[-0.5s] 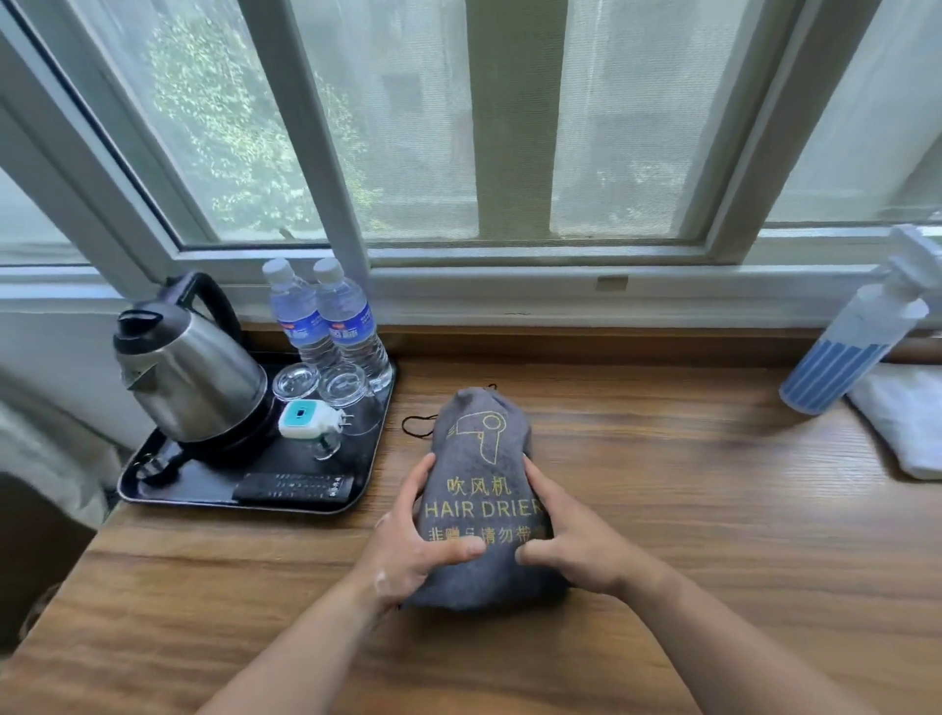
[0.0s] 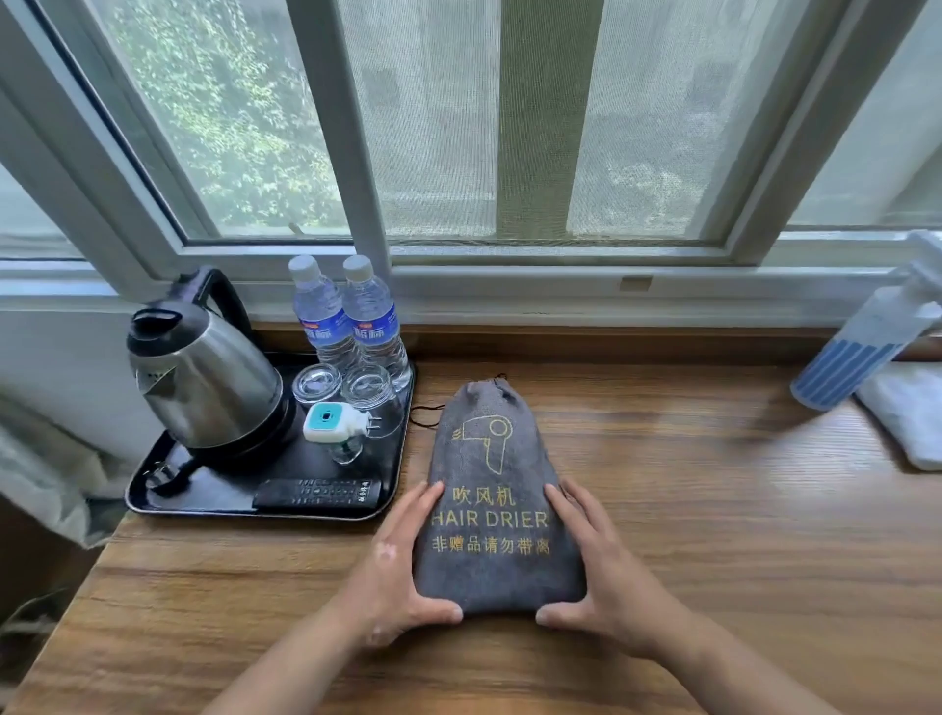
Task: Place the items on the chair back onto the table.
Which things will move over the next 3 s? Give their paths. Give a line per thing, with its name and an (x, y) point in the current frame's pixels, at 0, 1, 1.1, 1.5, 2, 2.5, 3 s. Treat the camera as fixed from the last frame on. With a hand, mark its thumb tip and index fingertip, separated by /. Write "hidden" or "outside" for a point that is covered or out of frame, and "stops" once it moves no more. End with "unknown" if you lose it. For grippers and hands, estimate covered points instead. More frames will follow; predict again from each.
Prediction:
gray hair dryer bag: (492, 501) (469, 441) (469, 439) (469, 446) (464, 458) stops
left hand: (472, 618)/(445, 477) (449, 525)/(426, 421) (448, 521)/(429, 419) (407, 557)/(406, 501) (383, 543)/(387, 543) (396, 538)/(386, 531) (386, 547)/(377, 535)
right hand: (534, 621)/(547, 480) (498, 500)/(521, 422) (498, 501)/(520, 420) (538, 533)/(552, 488) (545, 552)/(550, 532) (556, 545)/(567, 530) (555, 552)/(566, 536)

